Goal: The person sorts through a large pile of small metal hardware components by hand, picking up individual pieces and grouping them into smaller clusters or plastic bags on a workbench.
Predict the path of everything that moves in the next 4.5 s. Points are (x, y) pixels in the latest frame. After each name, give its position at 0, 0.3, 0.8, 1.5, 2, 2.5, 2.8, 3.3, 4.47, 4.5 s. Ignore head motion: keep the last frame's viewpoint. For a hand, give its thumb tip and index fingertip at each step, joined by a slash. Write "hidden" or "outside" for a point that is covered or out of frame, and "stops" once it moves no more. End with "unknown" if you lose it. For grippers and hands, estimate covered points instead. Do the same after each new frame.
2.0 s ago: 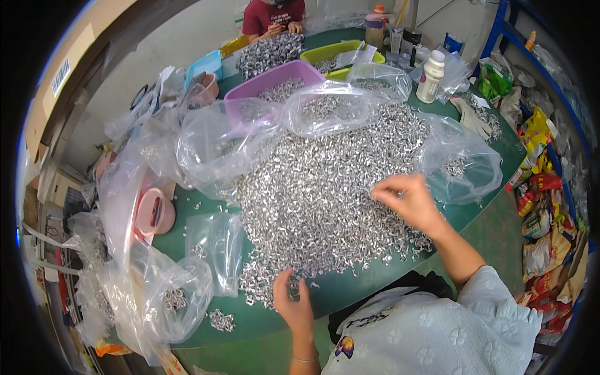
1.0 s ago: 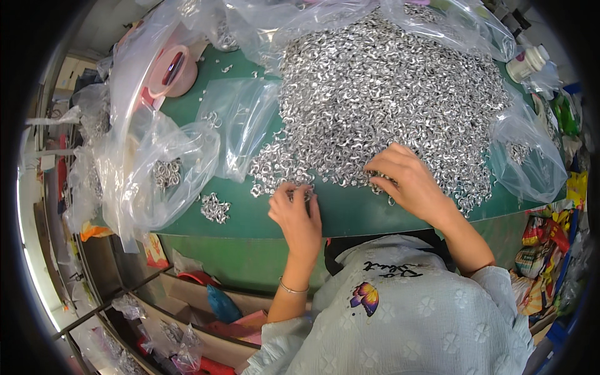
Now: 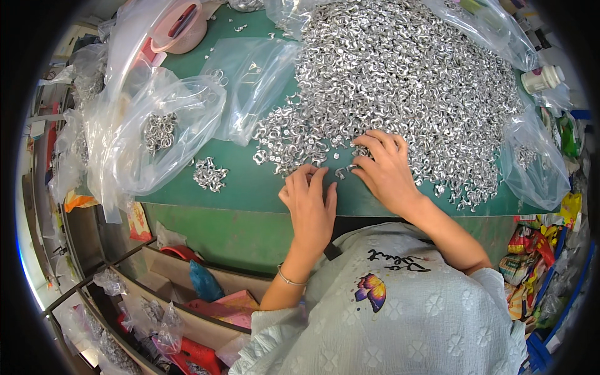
handful of small silver metal hooks: hidden hidden hidden hidden (331, 203) (329, 223) (321, 228) (309, 227) (321, 219) (318, 220)
left hand: (331, 186)/(327, 171) (336, 183)/(333, 166) (354, 194)/(352, 172) (336, 191)/(345, 180) (321, 192)/(339, 182) (326, 209)/(332, 197) (320, 213)/(327, 201) (301, 207)/(311, 199) (333, 204)/(329, 189) (329, 203)/(325, 189)
right hand: (359, 172)/(360, 162) (370, 171)/(371, 165) (364, 183)/(359, 178) (366, 175)/(362, 161) (342, 199)/(337, 191) (341, 173)/(333, 166) (326, 179)/(318, 169) (319, 178)/(310, 165) (316, 169)/(303, 156) (310, 170)/(296, 157)

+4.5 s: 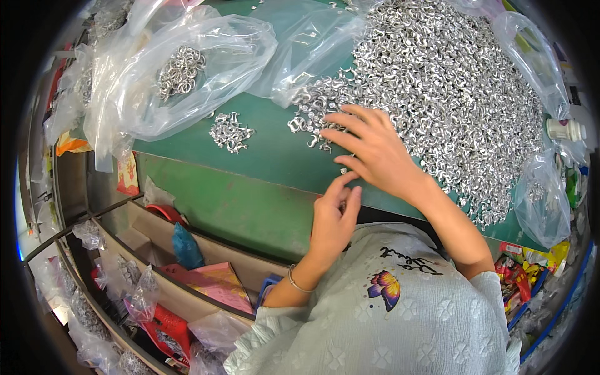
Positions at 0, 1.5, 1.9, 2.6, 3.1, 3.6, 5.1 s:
handful of small silver metal hooks: (342, 206) hidden hidden (289, 170) (298, 170) (312, 181) (327, 186)
left hand: (359, 191)/(357, 176) (314, 162)/(309, 151) (302, 140)/(294, 128) (304, 152)/(305, 152) (311, 153)/(310, 150) (342, 164)/(339, 153) (354, 174)/(352, 164)
right hand: (347, 152)/(337, 134) (331, 139)/(319, 113) (338, 137)/(328, 109) (365, 132)/(361, 118) (343, 124)/(345, 119) (359, 160)/(359, 154) (370, 165)/(369, 160)

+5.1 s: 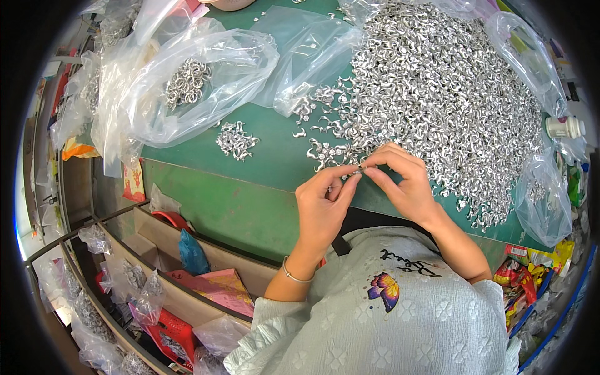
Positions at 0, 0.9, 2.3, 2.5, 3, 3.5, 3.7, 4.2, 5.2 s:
handful of small silver metal hooks: (329, 191) hidden hidden (274, 164) (311, 166) (328, 166) (329, 163) (336, 165) hidden
left hand: (355, 179)/(352, 170) (332, 170)/(321, 155) (290, 144)/(288, 137) (281, 145)/(281, 134) (287, 148)/(317, 129) (315, 159)/(333, 129) (315, 153)/(336, 128) (330, 167)/(334, 125) (331, 161)/(357, 153)
right hand: (370, 170)/(369, 166) (368, 149)/(371, 133) (322, 127)/(319, 119) (342, 108)/(336, 111) (354, 111)/(337, 111) (350, 130)/(334, 130) (359, 112)/(343, 113) (342, 174)/(332, 158) (332, 207)/(328, 203)

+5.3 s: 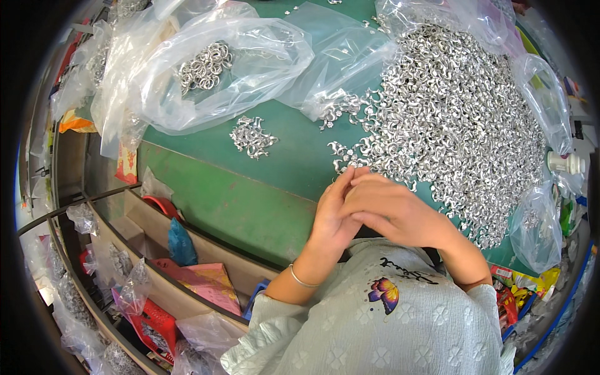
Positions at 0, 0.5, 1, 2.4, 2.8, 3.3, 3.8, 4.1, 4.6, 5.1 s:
handful of small silver metal hooks: hidden (345, 201) (345, 188) (343, 197) (338, 205) (337, 209) (341, 203) (338, 211) (334, 211) (338, 203)
small silver metal ring piece: hidden hidden hidden hidden (329, 121) (329, 121) (331, 121) (344, 115) (350, 91) (350, 91)
left hand: (347, 172)/(366, 168) (350, 186)/(358, 166) (342, 165)/(355, 155) (335, 173)/(354, 166) (339, 182)/(351, 170) (344, 195)/(351, 172) (337, 178)/(354, 170) (343, 187)/(352, 175) (337, 186)/(350, 174) (332, 180)/(348, 173)
right hand: (355, 209)/(352, 205) (361, 125)/(365, 122) (362, 157)/(360, 153) (348, 150)/(350, 138) (359, 143)/(357, 135) (353, 113)/(353, 104) (345, 146)/(337, 130) (348, 126)/(342, 114) (331, 139)/(322, 128) (352, 151)/(345, 135)

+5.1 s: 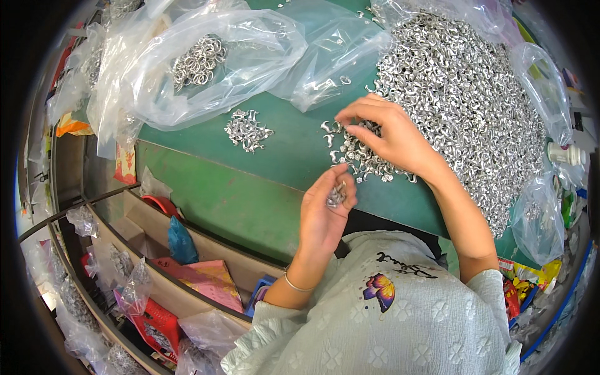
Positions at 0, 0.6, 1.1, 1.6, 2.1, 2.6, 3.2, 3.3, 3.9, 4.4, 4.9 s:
handful of small silver metal hooks: (337, 195) (352, 211) (357, 212) (357, 211) (355, 211) (352, 200) (350, 226) (350, 227) (356, 219) (356, 221) (350, 207)
left hand: (330, 171)/(345, 164) (359, 190)/(371, 178) (363, 196)/(374, 180) (363, 195)/(374, 180) (360, 194)/(371, 179) (345, 177)/(364, 170) (356, 201)/(369, 196) (355, 201)/(369, 196) (355, 200)/(369, 192) (361, 207)/(371, 192) (345, 190)/(359, 178)
right hand: (349, 141)/(341, 125) (375, 126)/(373, 118) (359, 129)/(361, 122) (357, 129)/(360, 126) (356, 128)/(356, 127) (366, 169)/(368, 164) (366, 164)/(365, 154) (357, 168)/(358, 159) (359, 154)/(356, 147) (366, 150)/(363, 149) (367, 168)/(369, 169)

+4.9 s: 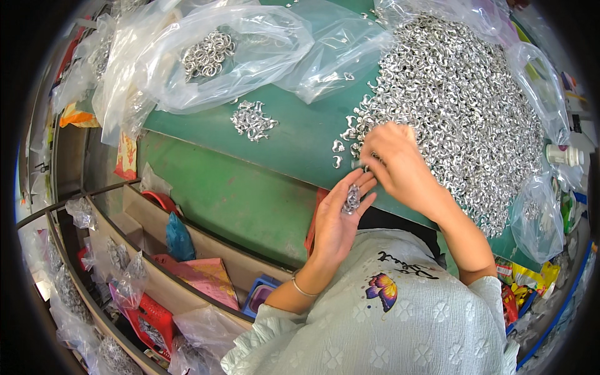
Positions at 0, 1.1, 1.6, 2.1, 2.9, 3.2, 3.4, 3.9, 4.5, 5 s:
handful of small silver metal hooks: (352, 199) (350, 214) (356, 211) (358, 211) (362, 211) (364, 204) (368, 208) (366, 208) (366, 209) (369, 202)
left hand: (347, 181)/(361, 170) (350, 189)/(365, 183) (354, 191)/(365, 181) (356, 194)/(367, 184) (363, 193)/(373, 183) (361, 185)/(373, 176) (364, 185)/(380, 184) (362, 184)/(378, 191) (364, 188)/(380, 192) (362, 186)/(375, 175)
right hand: (369, 160)/(371, 160) (381, 170)/(378, 162) (377, 173)/(379, 168) (377, 174)/(379, 165) (379, 160)/(382, 160) (382, 183)/(386, 180) (387, 154)/(392, 148) (383, 147)/(389, 144) (381, 149)/(386, 145) (393, 166)/(394, 158)

